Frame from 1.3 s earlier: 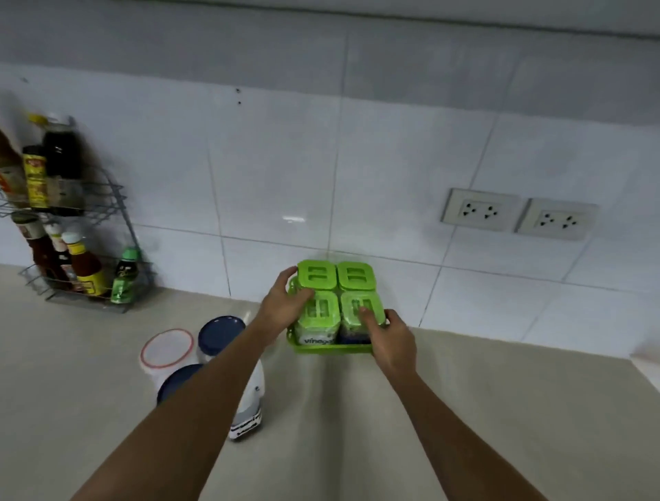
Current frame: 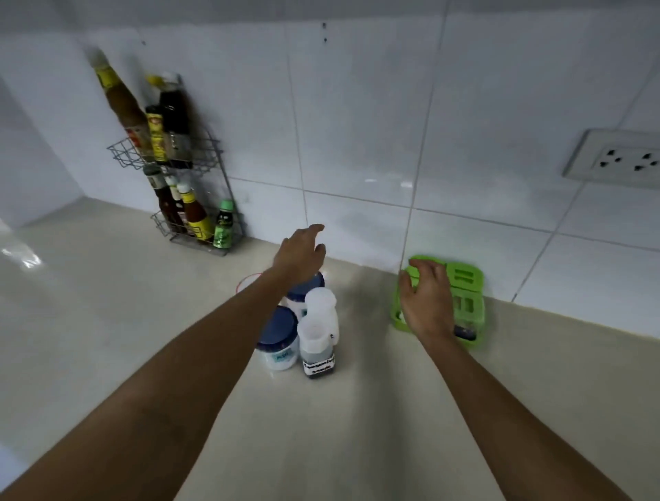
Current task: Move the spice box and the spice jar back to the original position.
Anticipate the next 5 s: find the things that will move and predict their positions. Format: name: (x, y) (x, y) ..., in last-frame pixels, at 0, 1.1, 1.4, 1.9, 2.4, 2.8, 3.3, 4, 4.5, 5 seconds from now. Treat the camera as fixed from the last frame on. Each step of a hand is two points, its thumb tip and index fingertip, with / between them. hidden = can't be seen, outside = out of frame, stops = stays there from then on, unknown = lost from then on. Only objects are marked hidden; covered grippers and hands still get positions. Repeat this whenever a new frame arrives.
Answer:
white jar with red-rimmed lid: (249, 286) (243, 292) (288, 237) (529, 273) (530, 304) (521, 300) stops
blue-lidded sugar jar: (305, 290) (318, 266) (406, 228) (620, 333) (577, 325) (566, 312) stops
blue-lidded MSG jar: (277, 338) (277, 338) (277, 338) (277, 338) (277, 338) (277, 338) (277, 338) (282, 343) (326, 309) (632, 343)
small labeled bottle of dark sauce: (317, 348) (317, 348) (317, 348) (317, 348) (317, 348) (317, 348) (317, 348) (316, 354) (417, 337) outside
left hand: (319, 244)/(319, 224) (278, 301)/(268, 266) (318, 239)/(305, 204) (533, 285)/(520, 228) (528, 317)/(535, 274) (524, 309)/(537, 275) (380, 236)/(387, 217) (293, 355)/(285, 311) (349, 295)/(341, 270) outside/(643, 303)
right hand: (403, 274)/(411, 262) (312, 276)/(321, 237) (395, 235)/(409, 189) (596, 330)/(620, 286) (564, 326)/(579, 297) (555, 317)/(572, 290) (461, 275)/(459, 255) (307, 350)/(311, 313) (417, 333)/(423, 298) outside

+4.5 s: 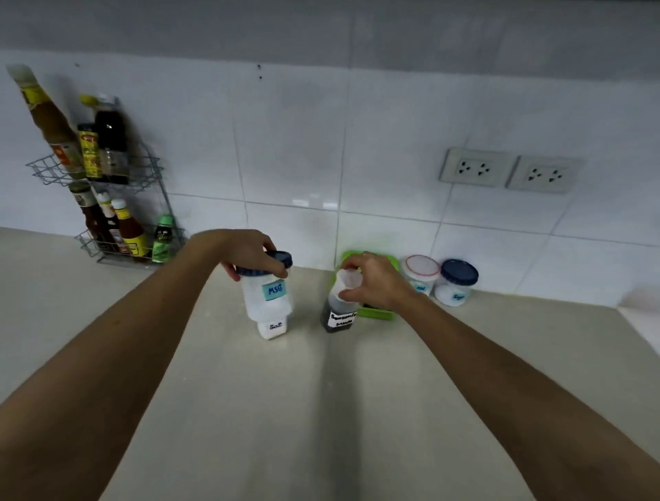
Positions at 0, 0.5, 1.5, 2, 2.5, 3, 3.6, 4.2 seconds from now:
blue-lidded MSG jar: (266, 287) (478, 285) (487, 285) stops
small labeled bottle of dark sauce: (341, 303) (542, 281) (514, 284) stops
white salt bottle: (272, 323) (272, 323) (272, 323) (272, 323) (272, 323) (267, 313) (478, 295) (544, 291)
left hand: (284, 272)/(276, 256) (496, 295)/(482, 259) (496, 290)/(491, 263) (396, 281)/(382, 257) (271, 360)/(241, 342) (283, 373)/(253, 354) (455, 351)/(434, 326) (526, 353)/(490, 326)
right hand: (340, 297)/(343, 272) (544, 270)/(547, 251) (517, 272)/(520, 256) (468, 279)/(459, 266) (287, 300)/(281, 274) (263, 307)/(260, 282) (483, 290)/(483, 264) (552, 284)/(552, 264)

